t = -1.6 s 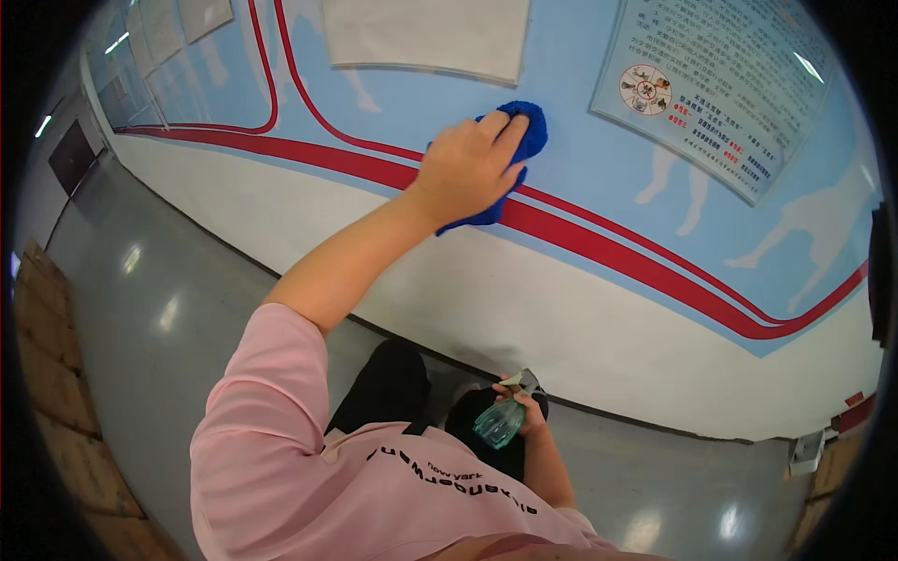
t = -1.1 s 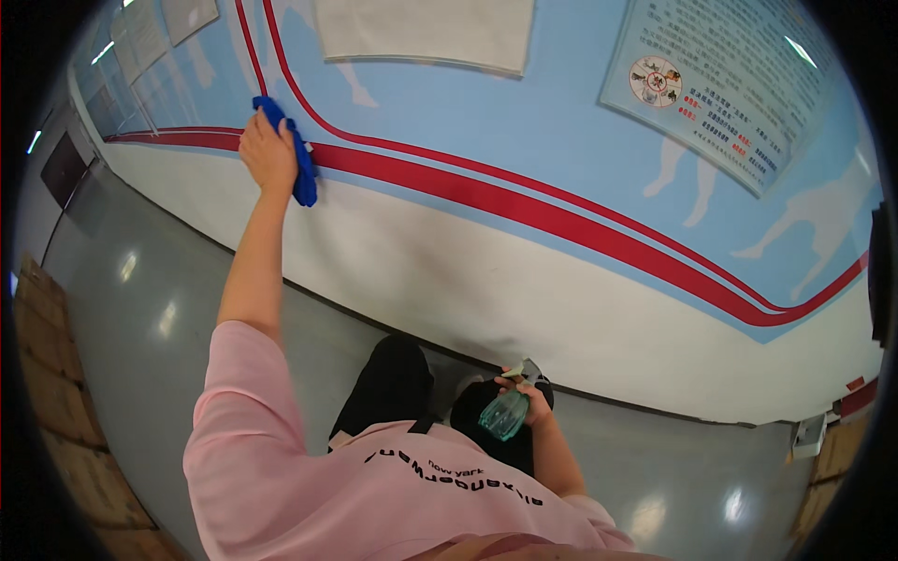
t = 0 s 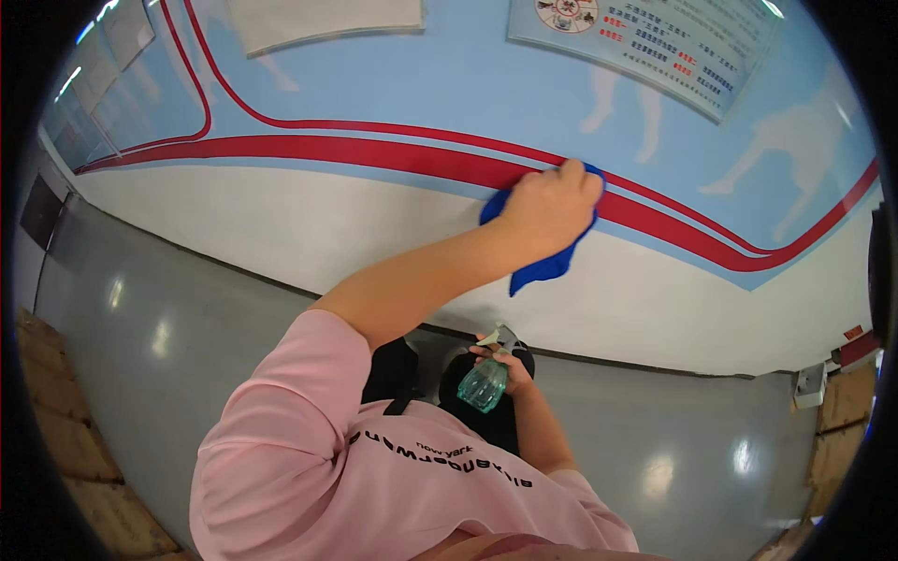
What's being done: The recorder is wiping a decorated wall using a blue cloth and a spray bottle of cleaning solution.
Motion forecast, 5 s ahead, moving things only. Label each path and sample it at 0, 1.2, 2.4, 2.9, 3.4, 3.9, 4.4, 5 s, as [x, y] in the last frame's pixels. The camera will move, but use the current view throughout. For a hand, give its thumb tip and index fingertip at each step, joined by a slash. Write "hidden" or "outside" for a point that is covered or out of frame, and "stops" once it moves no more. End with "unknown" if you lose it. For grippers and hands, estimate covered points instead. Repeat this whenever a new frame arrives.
blue cleaning cloth: [547, 236] [231, 170] [488, 243] [593, 267] [602, 313] [561, 130] [672, 89] [597, 196]
left hand: [581, 202]/[576, 192] [206, 135]/[195, 142] [502, 217]/[492, 198] [625, 251]/[628, 244] [634, 294]/[639, 267] [582, 172]/[628, 158] [732, 153]/[766, 137] [610, 226]/[647, 225]

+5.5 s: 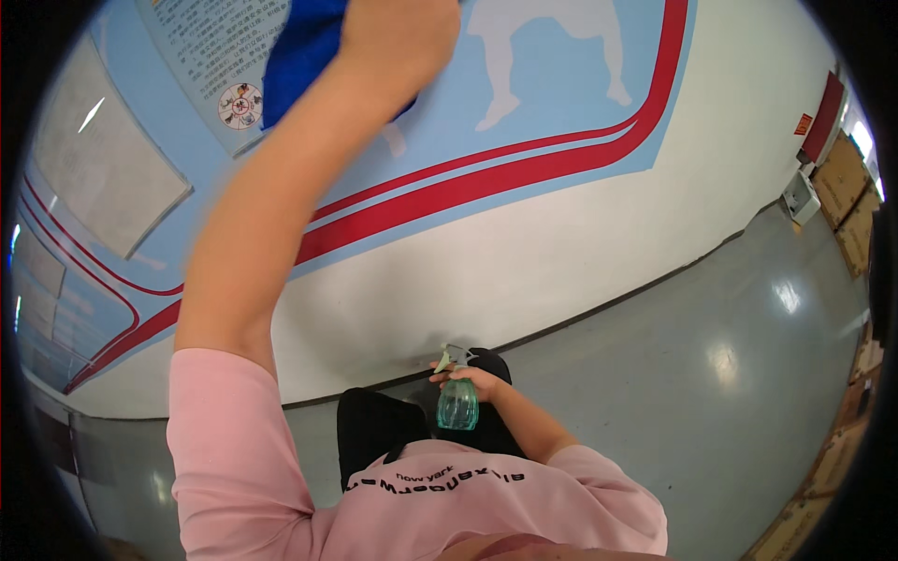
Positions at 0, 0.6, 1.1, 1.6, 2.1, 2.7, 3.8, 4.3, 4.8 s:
blue cleaning cloth: [312, 56] [344, 142] [346, 139] [234, 211] [265, 267] [345, 207] [281, 307] [276, 312] [185, 316]
left hand: [441, 7]/outside [401, 135]/[421, 102] [415, 118]/[438, 77] [257, 201]/[258, 147] [289, 275]/[280, 237] [369, 212]/[350, 167] [279, 293]/[246, 273] [270, 295]/[233, 284] [163, 293]/[139, 292]

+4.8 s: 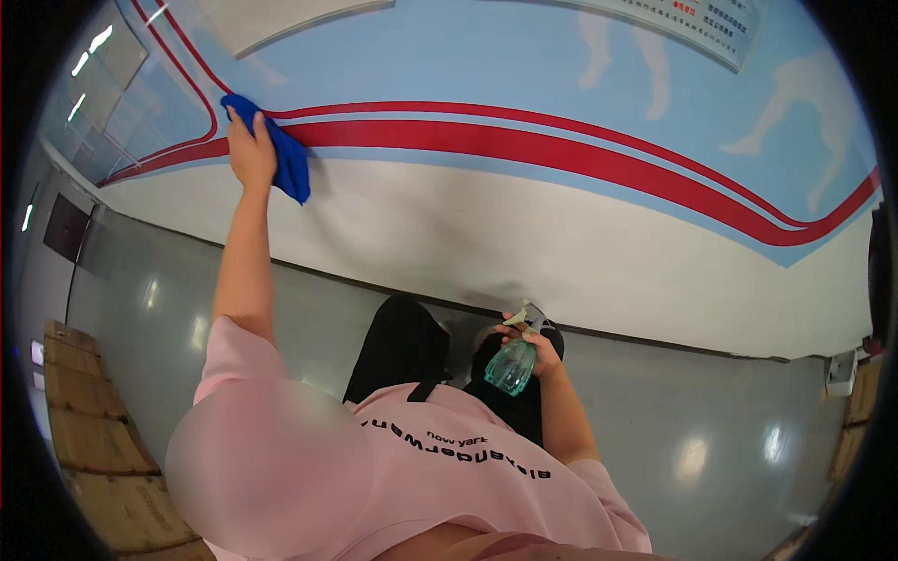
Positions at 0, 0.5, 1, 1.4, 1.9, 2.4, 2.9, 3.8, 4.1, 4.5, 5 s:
blue cleaning cloth: [275, 147] [302, 168] [447, 169] [309, 167] [290, 170] [461, 199] [589, 210] [508, 288] [475, 290] [462, 316] [517, 298]
green translucent spray bottle: [514, 358] [514, 358] [514, 357] [514, 358] [516, 359] [510, 357] [505, 356] [501, 349] [473, 339] [448, 358] [450, 361]
left hand: [261, 114]/[231, 104] [276, 129]/[251, 136] [457, 179]/[425, 122] [294, 159]/[269, 131] [263, 149]/[259, 161] [450, 168]/[421, 174] [597, 197]/[579, 183] [472, 326]/[485, 304] [466, 387]/[479, 315] [438, 389]/[451, 341] [433, 388]/[471, 344]
right hand: [524, 337]/[505, 316] [526, 337]/[508, 318] [525, 337]/[509, 317] [524, 337]/[508, 317] [526, 339]/[512, 319] [519, 336]/[504, 316] [512, 337]/[497, 314] [479, 340]/[543, 293] [445, 350]/[494, 285] [470, 332]/[470, 298] [551, 270]/[556, 257]

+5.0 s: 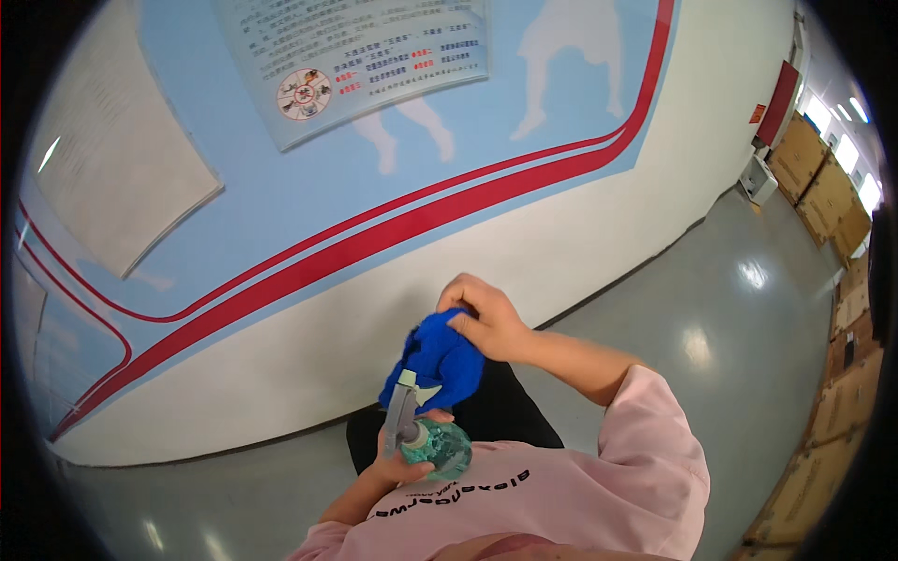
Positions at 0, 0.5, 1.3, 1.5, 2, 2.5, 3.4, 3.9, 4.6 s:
blue cleaning cloth: [438, 359] [566, 192] [546, 71] [550, 97] [515, 176] [642, 82] [583, 164] [597, 91] [574, 155]
green translucent spray bottle: [428, 438] [424, 440] [422, 441] [422, 441] [430, 440] [425, 444] [403, 454] [399, 461] [397, 471]
right hand: [447, 321]/[444, 310] [577, 153]/[572, 155] [586, 17]/[578, 31] [547, 81]/[552, 60] [493, 205]/[491, 179] [641, 65]/[662, 56] [572, 159]/[592, 141] [605, 67]/[625, 49] [581, 139]/[592, 112]

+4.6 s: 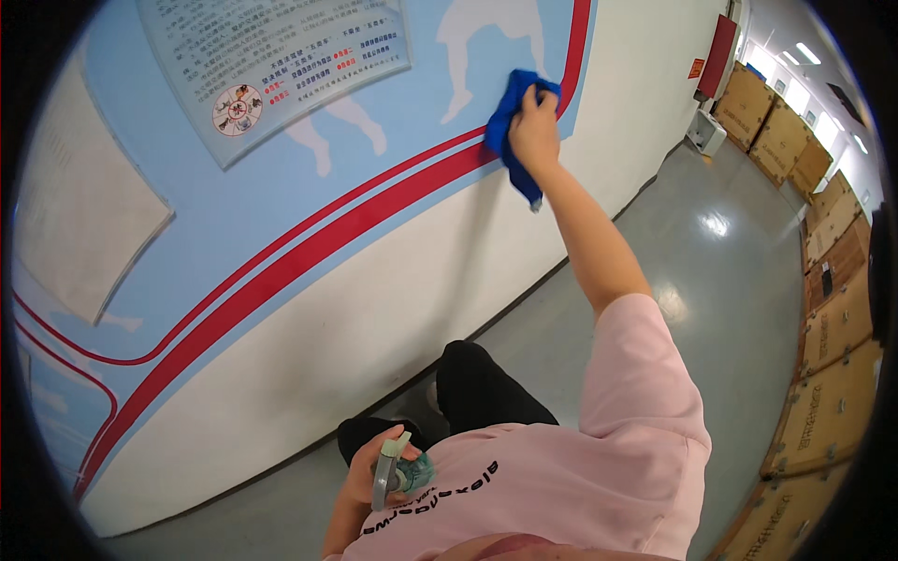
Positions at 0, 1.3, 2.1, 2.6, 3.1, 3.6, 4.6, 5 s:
blue cleaning cloth: [516, 130] [438, 159] [551, 70] [502, 24] outside [578, 92] outside outside
green translucent spray bottle: [400, 471] [392, 461] [398, 461] [395, 464] [404, 449] [413, 447] [388, 446] [386, 449]
left hand: [408, 502]/[397, 428] [392, 470]/[367, 421] [405, 475]/[388, 433] [407, 478]/[376, 425] [417, 466]/[387, 412] [428, 468]/[402, 409] [408, 461]/[376, 409] [395, 456]/[366, 415]
right hand: [521, 114]/[529, 86] [448, 166]/[434, 140] [557, 51]/[566, 29] outside outside [580, 74]/[588, 69] unknown

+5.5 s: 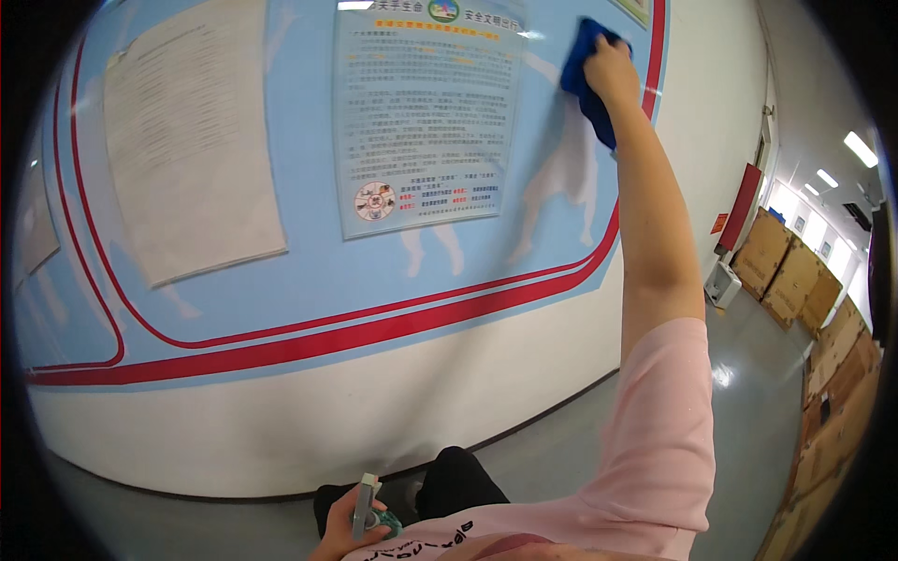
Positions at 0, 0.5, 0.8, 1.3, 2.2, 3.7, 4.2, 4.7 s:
blue cleaning cloth: [592, 77] [306, 21] [417, 33] [599, 62] [454, 18] hidden [379, 16] [335, 144]
green translucent spray bottle: [375, 515] [353, 525] [348, 526] [358, 520] [348, 529] [320, 546] stops
left hand: [389, 532]/[371, 485] [352, 528]/[345, 495] [345, 527]/[338, 496] [362, 524]/[356, 492] [356, 536]/[341, 498] [337, 560]/[308, 518] [341, 554]/[317, 514] outside/[315, 519]
right hand: [594, 55]/[594, 39] outside outside [602, 42]/[595, 18] outside [142, 21]/[149, 9] outside [318, 172]/[308, 145]

